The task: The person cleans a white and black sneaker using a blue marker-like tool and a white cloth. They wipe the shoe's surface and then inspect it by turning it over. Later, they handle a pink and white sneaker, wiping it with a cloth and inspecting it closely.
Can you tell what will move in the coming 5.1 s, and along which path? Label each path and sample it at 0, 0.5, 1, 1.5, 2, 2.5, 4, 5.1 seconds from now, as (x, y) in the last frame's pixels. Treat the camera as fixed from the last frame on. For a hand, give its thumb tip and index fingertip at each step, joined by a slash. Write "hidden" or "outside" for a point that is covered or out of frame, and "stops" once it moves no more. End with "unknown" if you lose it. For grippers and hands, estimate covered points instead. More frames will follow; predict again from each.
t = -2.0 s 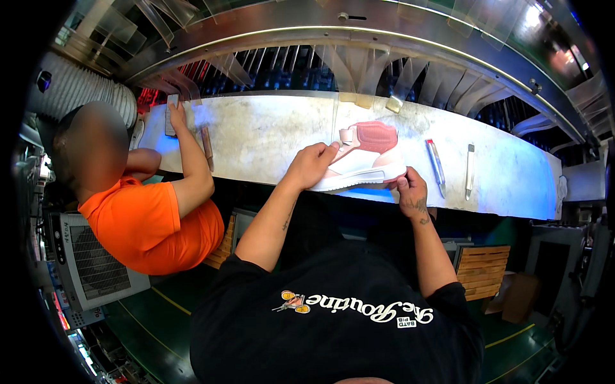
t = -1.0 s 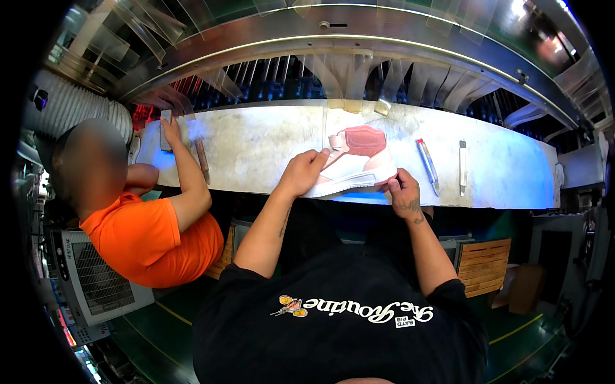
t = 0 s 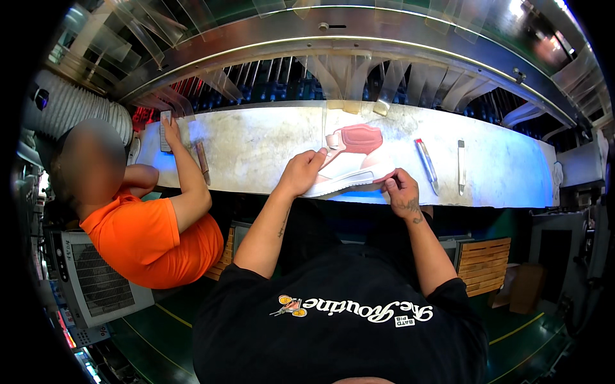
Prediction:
left hand: (324, 151)/(319, 167) (322, 151)/(319, 167) (328, 151)/(319, 167) (320, 152)/(324, 164) (323, 198)/(317, 164) (338, 196)/(337, 165) (335, 200)/(329, 167) (335, 202)/(334, 169)
right hand: (386, 176)/(385, 178) (399, 171)/(390, 171) (393, 175)/(396, 161) (384, 180)/(386, 167) (391, 162)/(391, 156) (370, 179)/(375, 166) (372, 182)/(375, 175) (372, 183)/(375, 176)

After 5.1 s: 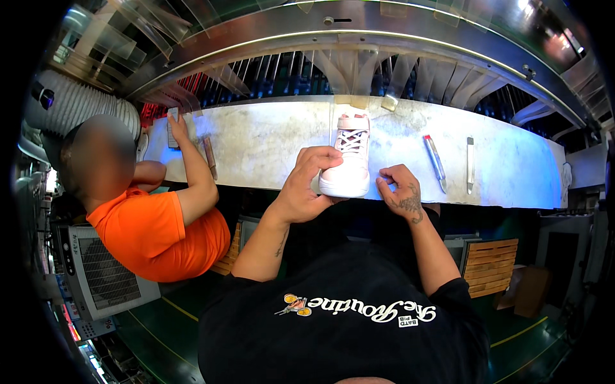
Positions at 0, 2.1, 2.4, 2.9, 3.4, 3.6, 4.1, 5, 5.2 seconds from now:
pink and white high-top sneaker: (348, 157) (384, 169) (360, 164) (359, 157) (359, 161) (358, 159) (354, 156) (346, 161) (354, 164)
left hand: (342, 199)/(341, 165) (356, 179)/(347, 147) (331, 173)/(317, 153) (336, 175)/(316, 151) (338, 170)/(318, 148) (332, 169)/(317, 149) (326, 163)/(312, 145) (315, 169)/(311, 158) (329, 177)/(318, 161)
right hand: (380, 180)/(383, 173) (405, 169)/(403, 160) (400, 179)/(396, 160) (388, 186)/(400, 156) (385, 191)/(400, 161) (382, 191)/(396, 162) (373, 193)/(389, 157) (373, 175)/(387, 151) (381, 176)/(393, 156)

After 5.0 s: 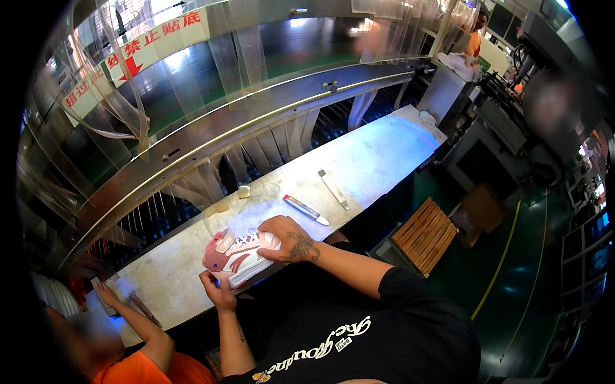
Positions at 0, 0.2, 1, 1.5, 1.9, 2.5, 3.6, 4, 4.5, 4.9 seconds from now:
pink and white high-top sneaker: (240, 256) (247, 254) (246, 257) (246, 256) (245, 254) (252, 266) stops
left hand: (224, 277)/(216, 270) (237, 276)/(223, 270) (236, 281)/(221, 260) (236, 283)/(220, 260) (236, 278)/(222, 261) (246, 290)/(223, 283) stops
right hand: (264, 253)/(262, 229) (272, 250)/(270, 229) (272, 249)/(270, 230) (272, 248)/(270, 229) (271, 247)/(270, 228) (273, 257)/(273, 237) stops

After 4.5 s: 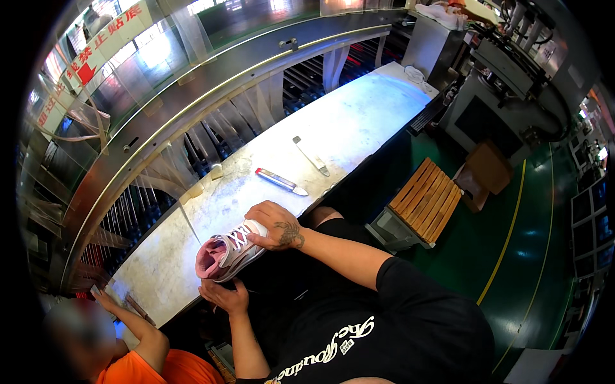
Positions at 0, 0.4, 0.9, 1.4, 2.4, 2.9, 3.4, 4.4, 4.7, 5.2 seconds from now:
left hand: (233, 277)/(207, 274) (233, 277)/(207, 274) (233, 277)/(208, 273) (234, 277)/(208, 274) (235, 278)/(206, 274) (235, 277)/(205, 273) (230, 275)/(203, 273) (240, 277)/(212, 273) (242, 275)/(212, 271) (226, 258)/(192, 241)
right hand: (252, 237)/(249, 217) (251, 237)/(249, 218) (251, 237)/(250, 218) (251, 237)/(250, 218) (251, 237)/(249, 217) (251, 238)/(249, 218) (249, 237)/(247, 218) (255, 235)/(253, 217) (254, 227)/(254, 214) (251, 209)/(253, 203)

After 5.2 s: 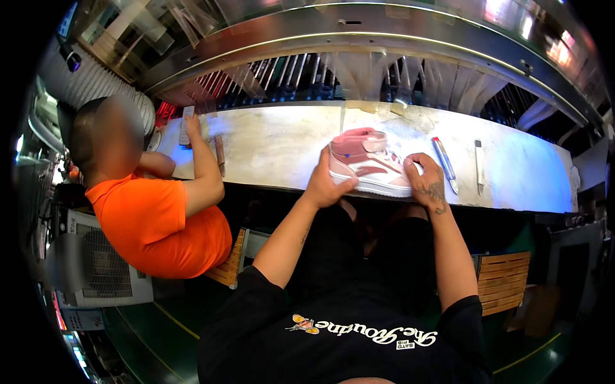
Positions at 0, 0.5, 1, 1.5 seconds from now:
left hand: (356, 180)/(335, 142) (345, 161)/(340, 143) (357, 174)/(348, 154) (355, 178)/(346, 155)
right hand: (409, 162)/(411, 159) (418, 169)/(418, 160) (417, 171)/(418, 161) (415, 174)/(418, 162)

